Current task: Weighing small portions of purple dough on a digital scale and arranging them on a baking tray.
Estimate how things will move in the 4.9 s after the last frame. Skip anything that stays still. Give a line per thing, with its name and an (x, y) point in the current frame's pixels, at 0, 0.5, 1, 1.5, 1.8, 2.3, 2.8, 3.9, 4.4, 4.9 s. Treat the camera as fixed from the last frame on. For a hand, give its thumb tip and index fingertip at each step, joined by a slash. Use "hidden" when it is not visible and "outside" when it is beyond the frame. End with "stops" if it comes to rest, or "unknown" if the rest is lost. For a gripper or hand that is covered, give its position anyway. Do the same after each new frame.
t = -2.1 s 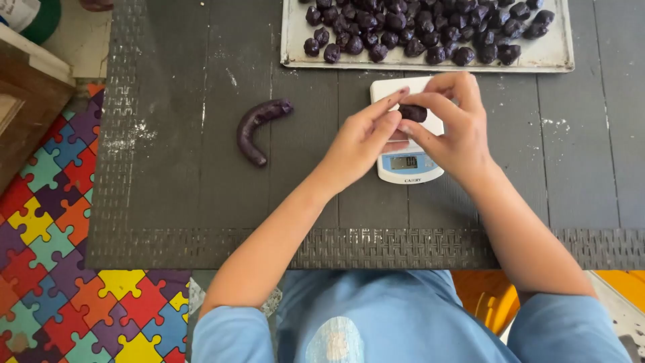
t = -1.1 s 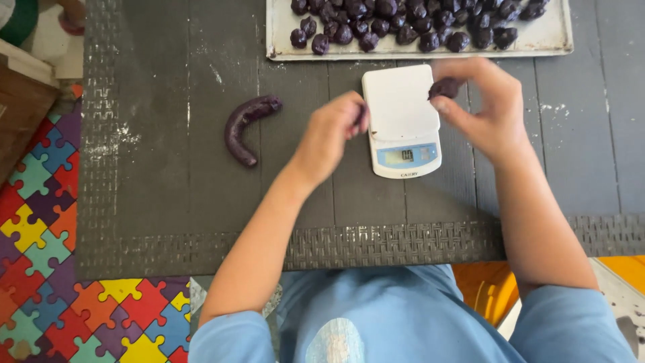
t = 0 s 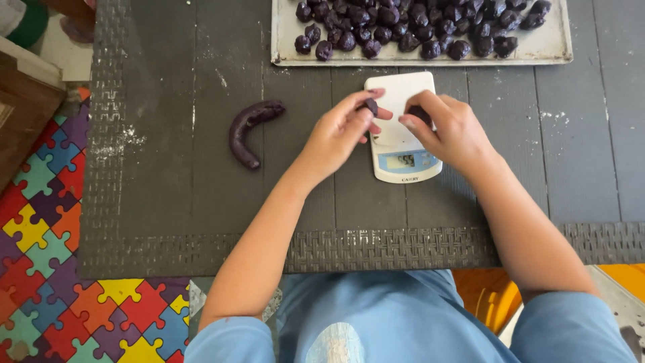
long purple dough log: (240, 124) (240, 124) (240, 124) (240, 124) (240, 124) (240, 124) (253, 121) (243, 117) stops
small purple dough ball: (418, 115) (407, 136) (407, 113) (407, 113) (412, 112) hidden hidden hidden hidden hidden
purple dough scrap: (370, 106) (367, 141) (335, 86) (310, 74) (294, 67) (266, 54) (272, 107) hidden hidden hidden
purple dough lump: hidden hidden hidden hidden hidden hidden hidden (421, 73) (356, 109) (373, 119)
left hand: (369, 114)/(380, 95) (393, 134)/(395, 138) (331, 84)/(346, 75) (288, 69)/(303, 119) (282, 68)/(305, 110) (248, 61)/(264, 27) (273, 126)/(260, 94) (306, 90)/(303, 57) (344, 70)/(366, 85) (313, 67)/(324, 23)
right hand: (406, 118)/(409, 108) (395, 137)/(392, 129) (416, 123)/(397, 73) (468, 67)/(458, 66) (399, 121)/(412, 106) (574, 26)/(538, 51) (455, 74)/(446, 59) (427, 82)/(415, 54) (413, 101)/(400, 73) (394, 115)/(365, 110)

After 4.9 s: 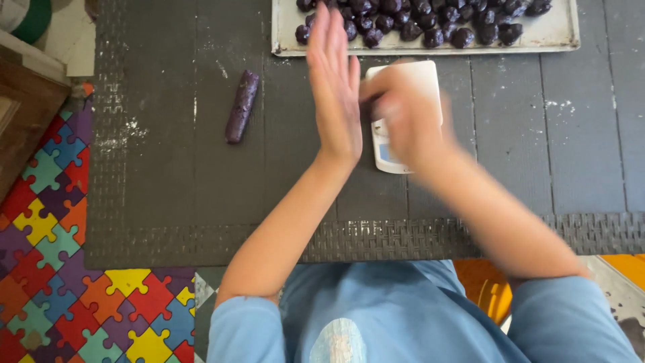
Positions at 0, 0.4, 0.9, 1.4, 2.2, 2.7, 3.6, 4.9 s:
purple dough lump: (371, 106) (410, 94) (397, 95) (367, 125) (326, 80) (343, 98) (371, 129) (306, 68)
small purple dough ball: hidden hidden hidden hidden (488, 54) (403, 88) stops
left hand: (309, 54)/(320, 9) (394, 107)/(387, 51) (384, 91)/(363, 38) (361, 87)/(369, 85) (296, 49)/(360, 68) (245, 45)/(268, 94) (383, 115)/(390, 69) (274, 45)/(309, 55)
right hand: (390, 101)/(363, 98) (460, 13)/outside (432, 77)/(397, 21) (384, 139)/(382, 92) (473, 68)/(508, 28) (488, 37)/(474, 39) (390, 130)/(382, 116) (420, 79)/(429, 57)

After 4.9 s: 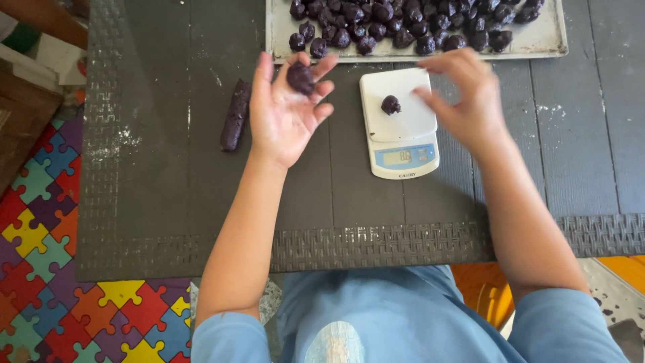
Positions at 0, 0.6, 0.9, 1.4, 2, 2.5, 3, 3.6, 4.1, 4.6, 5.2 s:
purple dough lump: (300, 78) (355, 100) (367, 125) (324, 89) hidden hidden (342, 77) (377, 125) (337, 79) (351, 112) (321, 106)
small purple dough ball: (391, 105) (419, 94) (433, 89) (453, 81) (390, 94) (458, 70) hidden hidden hidden hidden hidden
small purple dough ball: hidden hidden hidden hidden hidden hidden hidden (404, 126) (399, 87) (393, 94) (440, 95)
left hand: (268, 55)/(303, 65) (361, 102)/(373, 92) (379, 126)/(386, 138) (320, 73)/(323, 42) (262, 55)/(281, 106) (274, 56)/(291, 105) (354, 91)/(348, 58) (388, 125)/(389, 139) (327, 73)/(329, 61) (368, 106)/(359, 111) (354, 99)/(356, 120)
right hand: (414, 87)/(422, 66) (405, 103)/(397, 89) (385, 128)/(382, 119) (453, 95)/(458, 56) (467, 55)/(452, 49) (465, 82)/(445, 63) (514, 30)/outside (392, 135)/(390, 113) (467, 58)/(460, 46) (389, 110)/(394, 89) (424, 107)/(421, 89)

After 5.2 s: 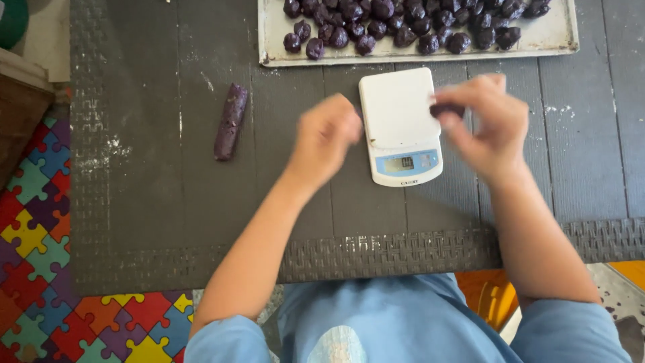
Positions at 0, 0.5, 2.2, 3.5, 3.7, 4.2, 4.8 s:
long purple dough log: (231, 122) (231, 122) (231, 122) (327, 150) (355, 166) (327, 140) (298, 113)
purple dough lump: (319, 119) (293, 114) (327, 83) (417, 122) (416, 120) (412, 116) (407, 110)
small purple dough ball: (446, 109) (397, 116) hidden hidden hidden hidden hidden
left hand: (354, 112)/(356, 133) (296, 101)/(300, 62) (317, 81)/(338, 77) (332, 94)/(350, 104) (376, 122)/(388, 138) (386, 141)/(385, 155) (272, 77)/(305, 65)
right hand: (429, 122)/(426, 101) (457, 78)/(442, 63) outside (404, 128)/(411, 114) (409, 127)/(407, 116) (417, 130)/(421, 129) (451, 91)/(432, 87)

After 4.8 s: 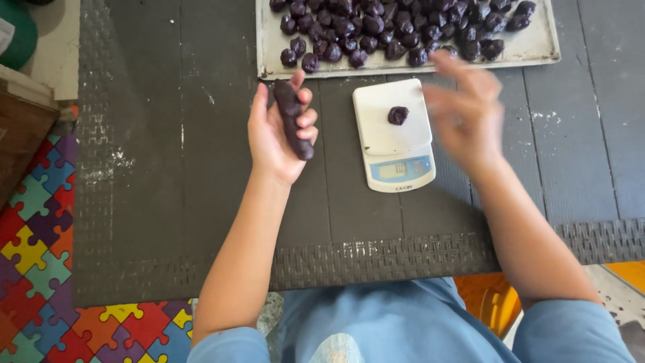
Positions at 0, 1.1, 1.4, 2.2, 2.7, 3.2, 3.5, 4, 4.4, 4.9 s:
long purple dough log: (293, 120) (354, 140) (361, 159) (287, 127) (294, 122) (300, 118) stops
purple dough lump: (398, 115) (419, 126) (405, 154) (406, 122) (406, 126) (394, 139) (393, 141) (415, 148) (415, 119) (415, 119)
left hand: (269, 86)/(300, 74) (372, 137)/(385, 122) (384, 153)/(389, 162) (261, 72)/(283, 108) (337, 111)/(331, 87) (389, 143)/(379, 146) (395, 145)/(387, 148) (399, 146)/(390, 158) (327, 102)/(331, 118) (320, 90)/(315, 128)
right hand: (439, 96)/(420, 93) (395, 140)/(391, 128) (388, 157)/(390, 150) (495, 72)/(495, 29) (407, 133)/(407, 111) (391, 150)/(385, 130) (393, 152)/(389, 138) (404, 155)/(403, 143) (418, 124)/(430, 65) (445, 90)/(442, 75)

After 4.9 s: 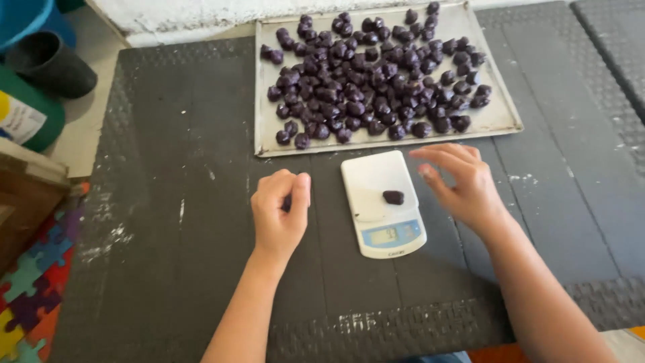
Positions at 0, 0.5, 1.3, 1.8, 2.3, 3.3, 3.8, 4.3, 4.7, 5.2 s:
long purple dough log: (286, 203) (294, 196) (296, 189) hidden hidden (319, 216) stops
short purple dough roll: hidden hidden hidden hidden (383, 235) (439, 193) (459, 217) (384, 207) (373, 234) (289, 179)
oval purple dough piece: hidden hidden hidden hidden hidden hidden hidden hidden (393, 216) (383, 191)
left hand: (304, 177)/(301, 209) (317, 182)/(312, 183) (302, 185)/(302, 184) (347, 214)/(336, 174) (359, 209)/(383, 255) (398, 199)/(427, 167) (448, 291)/(431, 214) (382, 207)/(388, 224) (383, 214)/(386, 236) (278, 156)/(296, 173)
right hand: (416, 170)/(412, 158) (395, 207)/(387, 190) (488, 139)/(501, 105) (398, 211)/(397, 188) (364, 237)/(365, 221) (435, 130)/(449, 81) (523, 148)/(458, 87) (385, 220)/(386, 186) (383, 226)/(379, 209) (415, 177)/(414, 153)

